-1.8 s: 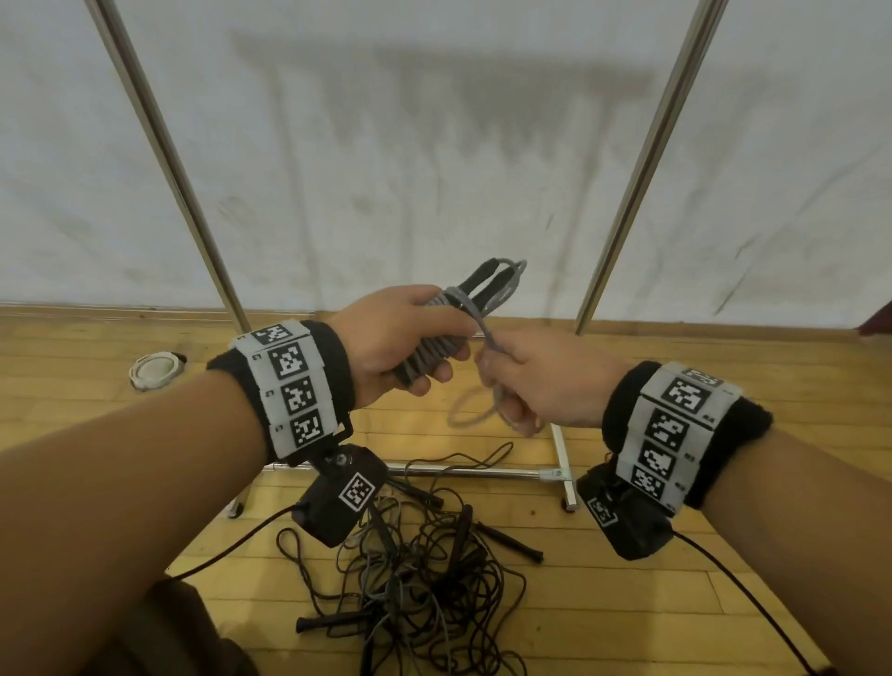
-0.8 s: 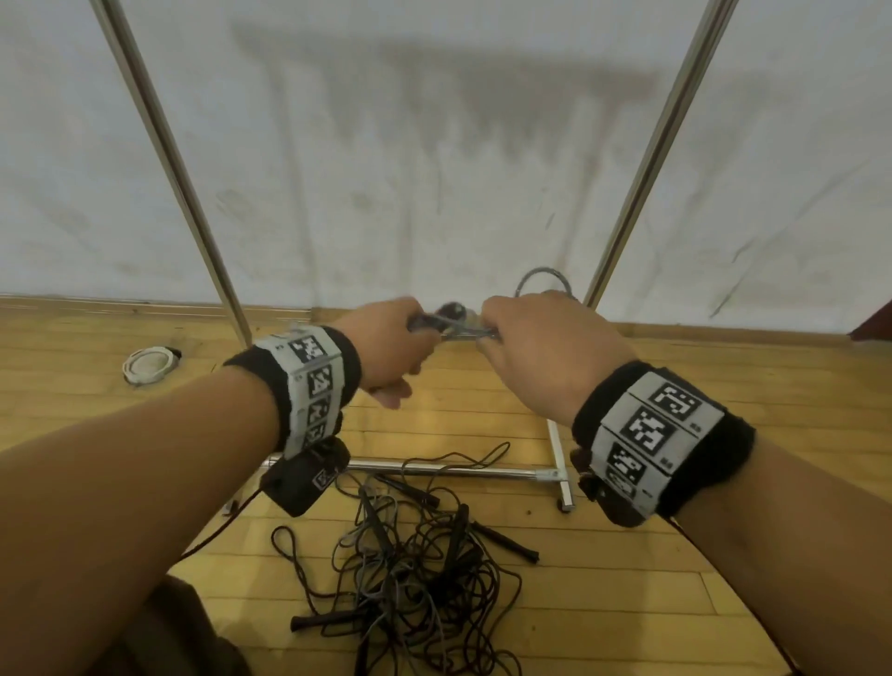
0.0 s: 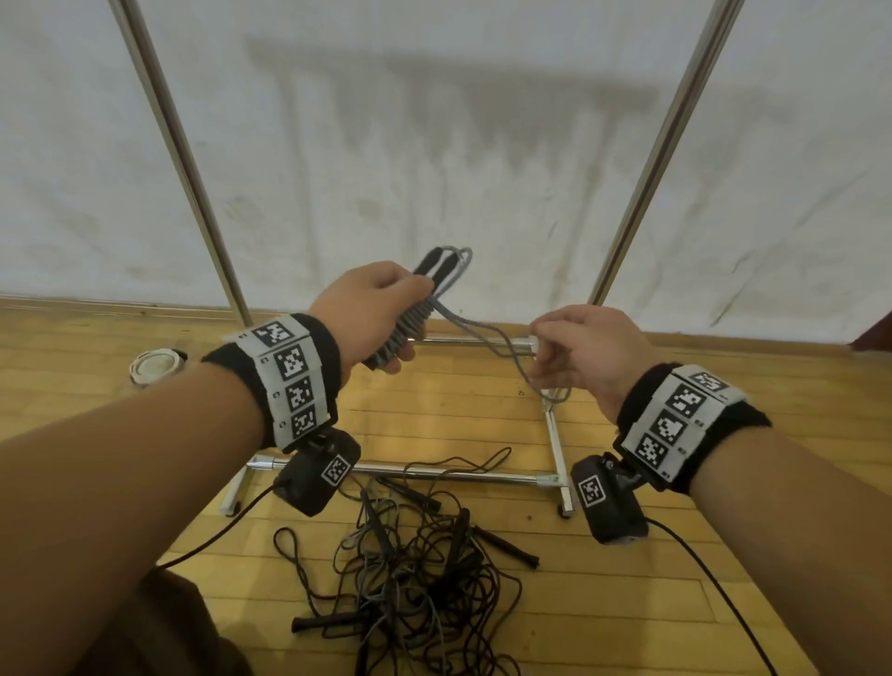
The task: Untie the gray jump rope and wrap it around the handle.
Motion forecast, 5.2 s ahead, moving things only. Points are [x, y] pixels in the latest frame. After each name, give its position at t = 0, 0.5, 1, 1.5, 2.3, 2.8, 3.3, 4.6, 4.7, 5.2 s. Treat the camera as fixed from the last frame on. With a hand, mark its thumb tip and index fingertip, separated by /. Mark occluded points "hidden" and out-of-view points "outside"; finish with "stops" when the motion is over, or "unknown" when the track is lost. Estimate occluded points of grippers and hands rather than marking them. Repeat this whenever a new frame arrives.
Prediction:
gray jump rope: [415, 309] [441, 331] [488, 439] [448, 365] [452, 308] [439, 314] [438, 339] [456, 371] [456, 365] [459, 342]
left hand: [429, 279]/[427, 298] [459, 297]/[454, 318] [513, 459]/[490, 451] [466, 338]/[469, 345] [450, 251]/[464, 286] unknown
right hand: [542, 328]/[532, 330] [471, 357]/[478, 390] [507, 374]/[492, 390] [482, 343]/[493, 361] [397, 389]/[470, 240] [393, 384]/[445, 272] [389, 402]/[431, 305] [504, 321]/[495, 296] [506, 319]/[509, 306] [493, 336]/[496, 327]

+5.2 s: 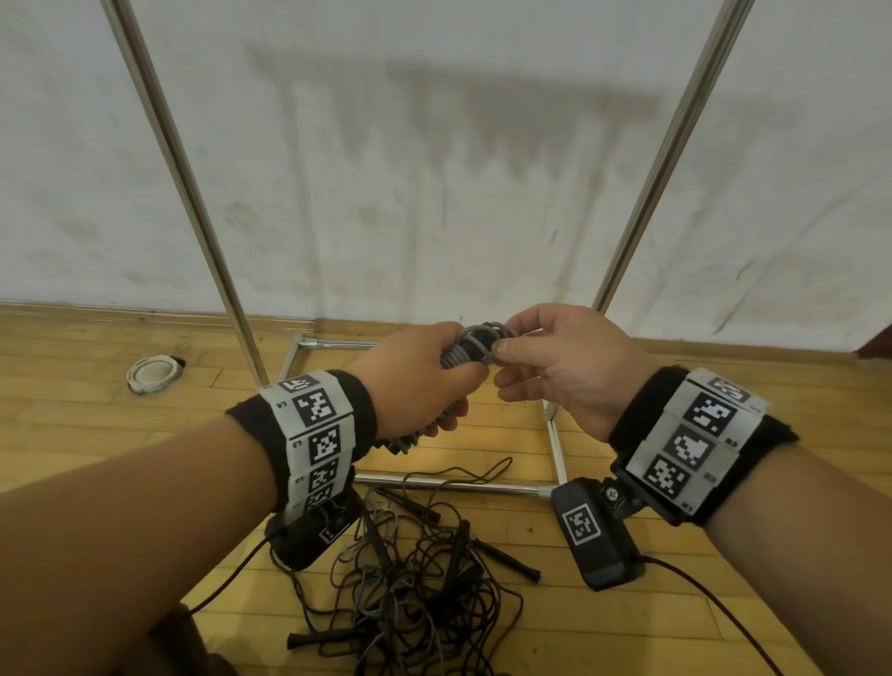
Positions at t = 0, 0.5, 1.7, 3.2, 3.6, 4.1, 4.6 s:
gray jump rope: [460, 355] [465, 361] [442, 375] [451, 365] [449, 435] [448, 442] [442, 447]
left hand: [483, 364]/[483, 360] [491, 371]/[487, 354] [473, 286]/[488, 339] [441, 378]/[440, 359] [520, 374]/[506, 359] [504, 383]/[521, 397] [485, 374]/[501, 388]
right hand: [495, 351]/[498, 340] [498, 348]/[492, 336] [493, 325]/[475, 300] [519, 340]/[505, 321] [527, 326]/[518, 311] [529, 337]/[533, 328] [522, 303]/[515, 295]

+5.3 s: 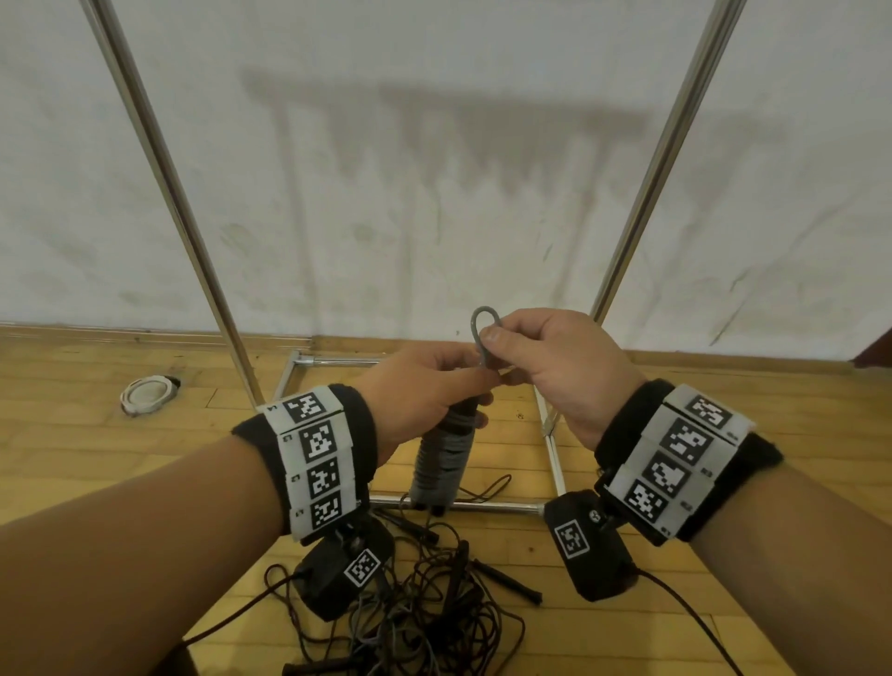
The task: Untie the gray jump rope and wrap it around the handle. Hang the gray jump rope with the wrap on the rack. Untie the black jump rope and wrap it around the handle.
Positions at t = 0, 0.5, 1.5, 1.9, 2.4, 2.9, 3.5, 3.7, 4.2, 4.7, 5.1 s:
gray jump rope: [446, 449] [459, 446] [509, 245] outside outside outside outside outside outside stops
left hand: [497, 374]/[504, 385] [505, 358]/[496, 375] [516, 111]/[506, 100] outside outside outside outside outside [484, 403]/[471, 409] [382, 613]/[376, 617] [399, 625]/[408, 622]
right hand: [486, 330]/[479, 352] [485, 320]/[471, 338] [542, 112]/[509, 121] outside outside outside outside outside [518, 283]/[519, 296] [450, 574]/[461, 581] [467, 575]/[473, 577]

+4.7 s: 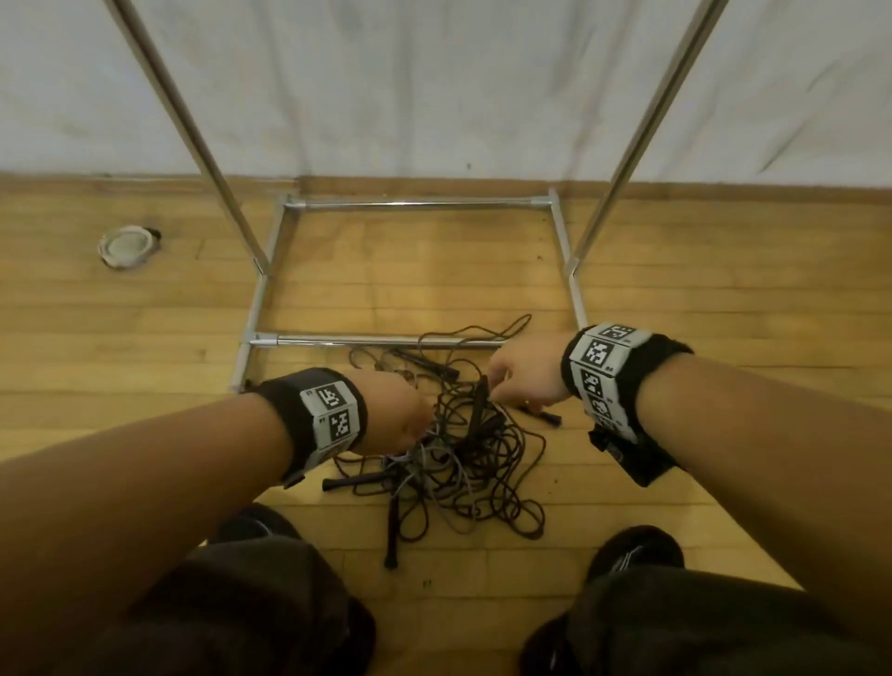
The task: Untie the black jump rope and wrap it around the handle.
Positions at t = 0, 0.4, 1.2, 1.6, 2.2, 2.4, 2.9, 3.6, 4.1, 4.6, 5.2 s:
black jump rope: [485, 439] [485, 439] [497, 420] [507, 374] [538, 308] [593, 285] [701, 208] [476, 72] [552, 79] [573, 143] [542, 88]
left hand: [416, 428]/[409, 433] [429, 442]/[436, 441] [485, 428]/[479, 418] [511, 365]/[503, 363] [515, 257]/[507, 263] [473, 251]/[463, 252] [469, 100]/outside outside outside outside/[513, 17] outside
right hand: [485, 390]/[495, 398] [496, 397]/[500, 401] [519, 392]/[518, 396] [509, 377]/[495, 369] [518, 274]/[510, 295] [545, 217]/[543, 247] [528, 128]/[563, 158] [504, 256]/[494, 276] outside [544, 83]/[534, 134] [562, 94]/[558, 140]

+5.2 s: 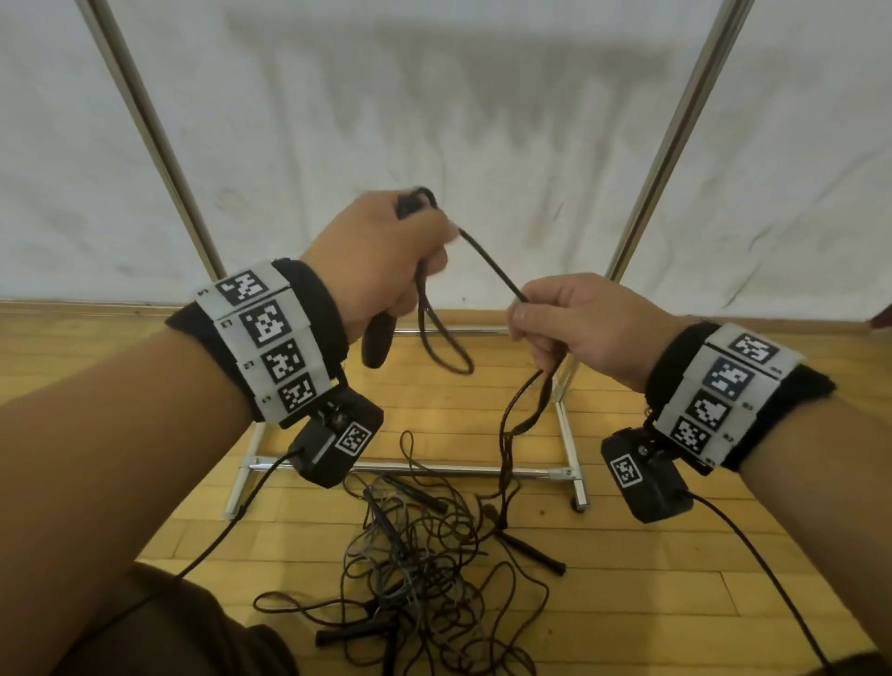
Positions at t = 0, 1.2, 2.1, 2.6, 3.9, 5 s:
black jump rope: [488, 328] [537, 324] [414, 342] [462, 362] [475, 413] [454, 408]
left hand: [446, 228]/[437, 239] [368, 252]/[387, 245] [310, 140]/[320, 167] [422, 271]/[413, 223] [496, 308]/[476, 331] [491, 307]/[469, 334]
right hand: [511, 313]/[512, 341] [663, 118]/[621, 154] [536, 426]/[541, 449] [513, 236]/[500, 276] [497, 303]/[499, 346] [510, 321]/[507, 357]

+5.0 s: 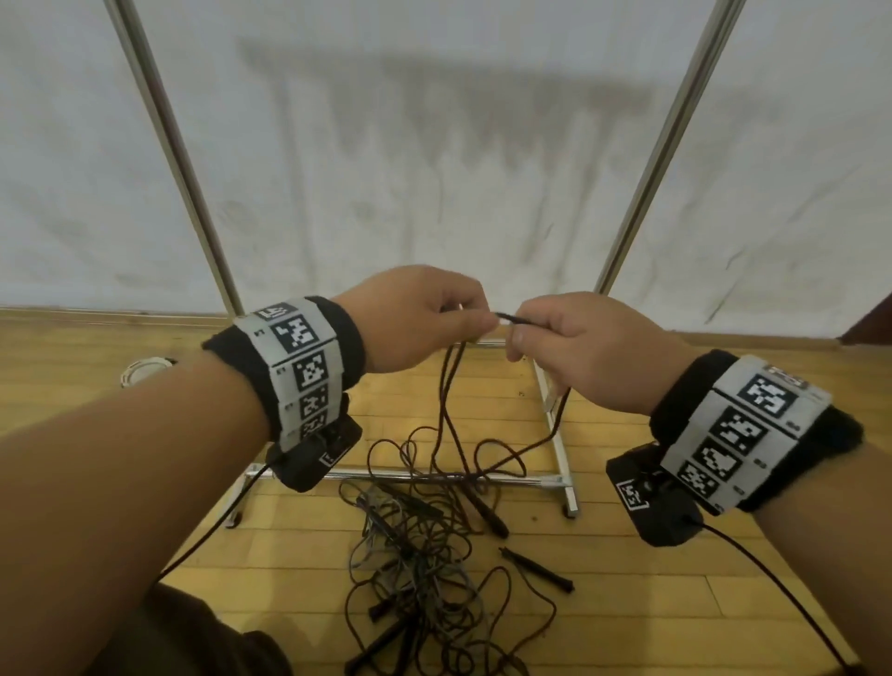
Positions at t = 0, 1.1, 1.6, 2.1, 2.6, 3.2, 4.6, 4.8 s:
black jump rope: [460, 404] [469, 387] [417, 352] [461, 354] [449, 387] [465, 372] [417, 348] [434, 342]
left hand: [493, 313]/[474, 336] [492, 317]/[483, 338] [368, 267]/[366, 251] [468, 260]/[466, 286] [432, 326]/[441, 287] [499, 342]/[514, 318] [323, 208]/[332, 203] [450, 291]/[471, 279]
right hand: [511, 325]/[508, 357] [515, 332]/[516, 356] [574, 416]/[585, 441] [539, 363]/[541, 386] [547, 368]/[541, 389] [550, 298]/[529, 294] [631, 387]/[631, 360] [529, 363]/[503, 305]

